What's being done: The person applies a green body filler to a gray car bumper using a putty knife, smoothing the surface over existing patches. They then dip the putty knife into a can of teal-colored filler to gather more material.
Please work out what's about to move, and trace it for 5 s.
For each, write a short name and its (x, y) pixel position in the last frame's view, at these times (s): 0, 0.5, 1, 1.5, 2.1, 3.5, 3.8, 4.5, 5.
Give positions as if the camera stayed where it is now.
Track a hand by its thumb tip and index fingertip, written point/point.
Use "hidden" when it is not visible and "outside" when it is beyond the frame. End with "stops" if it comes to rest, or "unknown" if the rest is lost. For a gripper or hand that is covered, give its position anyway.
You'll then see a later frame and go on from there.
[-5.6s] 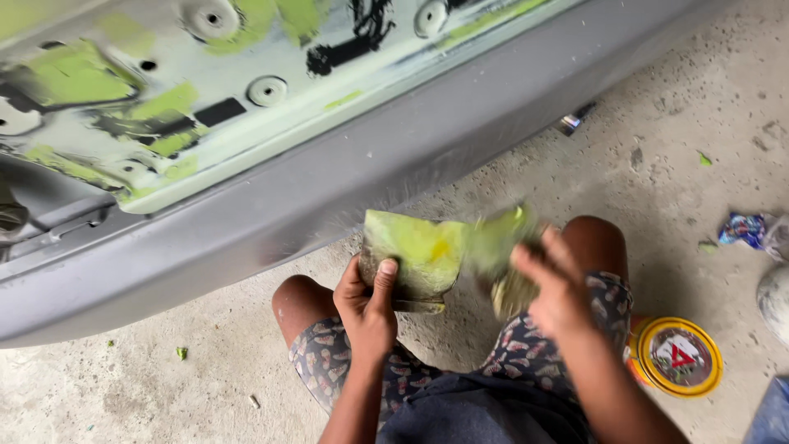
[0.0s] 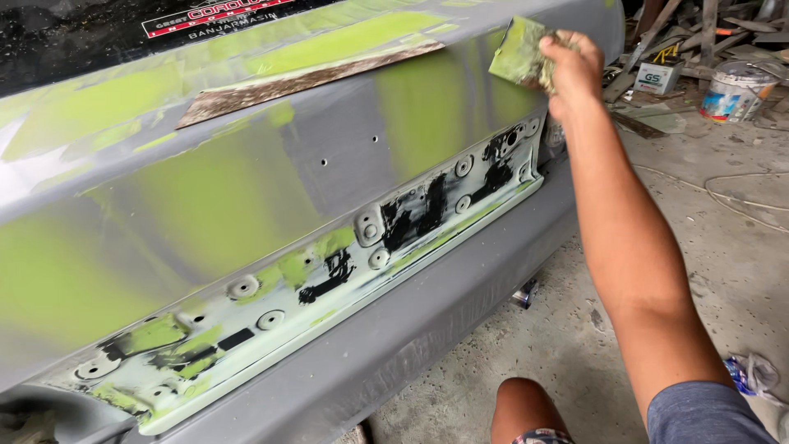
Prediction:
wide green-stained scraper with yellow spot: hidden hidden (412, 440) (386, 429) (403, 438) (394, 425) outside (374, 423) outside
putty knife with crusted handle: (523, 54) (523, 38) (508, 135) (492, 349) (447, 404) (430, 436) (427, 423) outside (424, 399)
right hand: (546, 45)/(552, 41) (534, 15)/outside (531, 137)/(545, 102) (508, 354)/(506, 335) (452, 383)/(453, 364) (437, 413)/(424, 401) (437, 403)/(427, 385) (383, 440)/(398, 411) (428, 383)/(434, 364)

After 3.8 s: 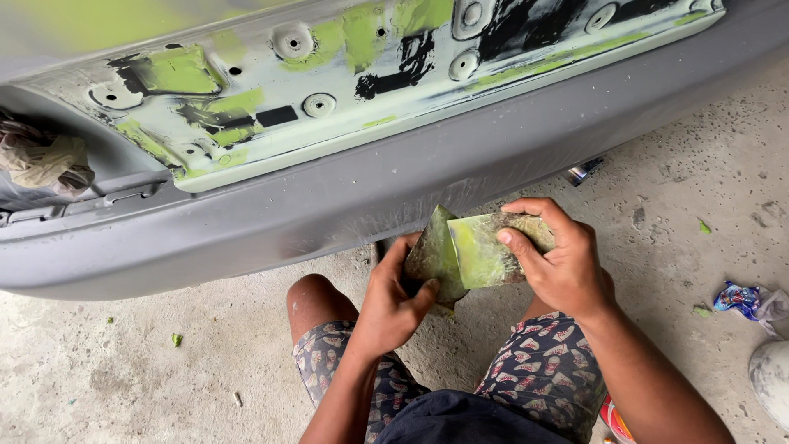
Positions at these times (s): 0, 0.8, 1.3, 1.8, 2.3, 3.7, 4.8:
wide green-stained scraper with yellow spot: (434, 259) (425, 234) (430, 283) (422, 290) (520, 324) (529, 258) (522, 256)
putty knife with crusted handle: (491, 248) (445, 271) (480, 228) (460, 290) (537, 325) (589, 251) (581, 270)
left hand: (436, 281)/(435, 245) (398, 248)/(415, 286) (409, 263)/(423, 261) (395, 270)/(396, 267) (582, 263)/(607, 248) (512, 255)/(489, 251) (503, 236)/(505, 221)
right hand: (509, 233)/(505, 212) (434, 250)/(454, 230) (493, 213)/(502, 196) (474, 279)/(472, 267) (552, 312)/(547, 301) (577, 260)/(591, 233) (562, 274)/(578, 250)

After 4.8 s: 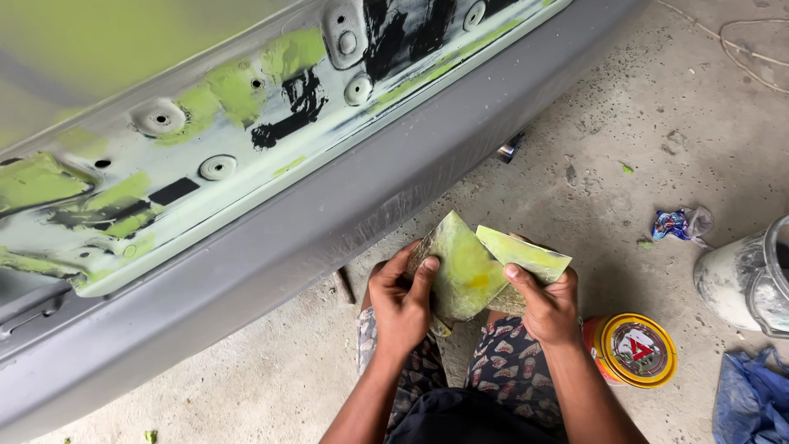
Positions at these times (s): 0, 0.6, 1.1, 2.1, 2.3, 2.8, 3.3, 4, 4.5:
wide green-stained scraper with yellow spot: (461, 271) (463, 268) (474, 275) (487, 326) (531, 324) (480, 293) (496, 317) (443, 293) (429, 301)
putty knife with crusted handle: (523, 261) (520, 268) (520, 287) (501, 257) (493, 255) (531, 297) (533, 339) (536, 242) (526, 258)
left hand: (439, 257)/(436, 241) (433, 262)/(431, 244) (453, 262)/(457, 245) (463, 301)/(466, 287) (500, 307)/(506, 291) (461, 279)/(462, 265) (484, 303)/(490, 291) (417, 286)/(419, 271) (414, 296)/(420, 278)
right hand: (507, 270)/(515, 243) (504, 277)/(504, 255) (504, 277)/(503, 288) (509, 272)/(510, 246) (547, 276)/(491, 272) (524, 302)/(533, 284) (519, 332)/(539, 338) (551, 263)/(550, 248) (540, 268)/(544, 254)

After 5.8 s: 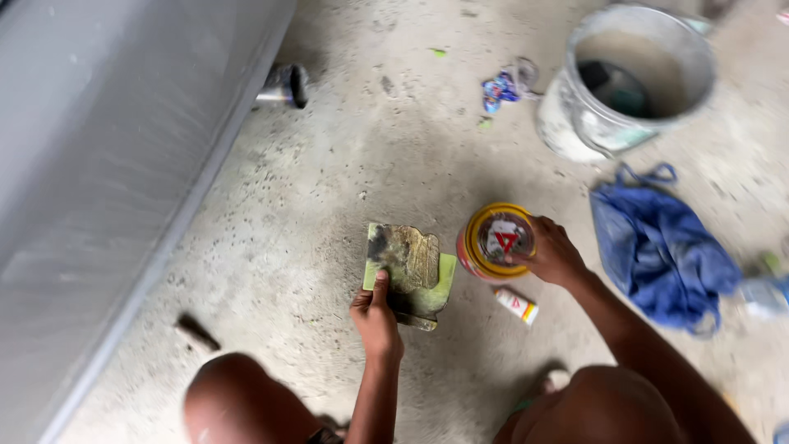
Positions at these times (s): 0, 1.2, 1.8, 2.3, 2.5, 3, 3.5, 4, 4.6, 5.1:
wide green-stained scraper with yellow spot: (429, 294) (350, 387) (349, 359) (348, 337) (385, 330) (385, 352) (428, 354) (418, 330) (460, 301) (477, 298)
putty knife with crusted handle: (399, 257) (301, 379) (303, 355) (304, 336) (379, 322) (427, 283) (453, 256) (549, 226) (514, 227) (492, 227)
round yellow-rimmed can lid: (503, 239) (427, 337) stops
left hand: (380, 272)/(388, 277) (292, 403)/(312, 412) unknown

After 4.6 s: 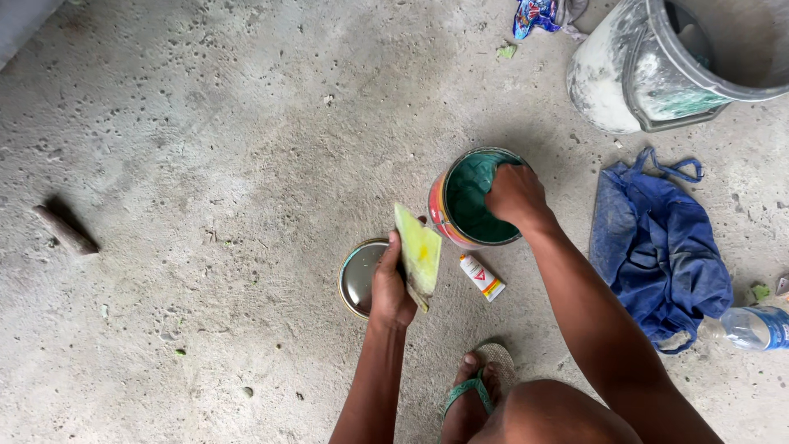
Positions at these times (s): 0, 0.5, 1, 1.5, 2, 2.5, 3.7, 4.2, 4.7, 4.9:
wide green-stained scraper with yellow spot: (418, 253) (441, 255) (443, 255) (377, 240) (399, 268) (375, 279) (321, 246) (336, 247) (398, 273) (378, 291)
putty knife with crusted handle: (513, 179) (483, 176) (472, 176) (515, 182) (451, 262) (422, 270) (463, 188) (478, 187) (481, 215) (428, 268)
left hand: (396, 223)/(416, 224) (415, 230)/(433, 232) (412, 235)/(427, 235) (365, 255)/(357, 236) (386, 283)/(373, 248) (378, 296)/(359, 252) (311, 275)/(290, 243) (324, 270)/(304, 239) (367, 295)/(359, 252) (360, 305)/(359, 265)
right hand: (491, 189)/(498, 191) (485, 186)/(497, 190) (476, 183)/(482, 188) (530, 187)/(526, 176) (488, 268)/(470, 267) (455, 303)/(427, 283) (478, 199)/(461, 180) (489, 191)/(474, 181) (525, 231)/(509, 220) (478, 289)/(453, 289)

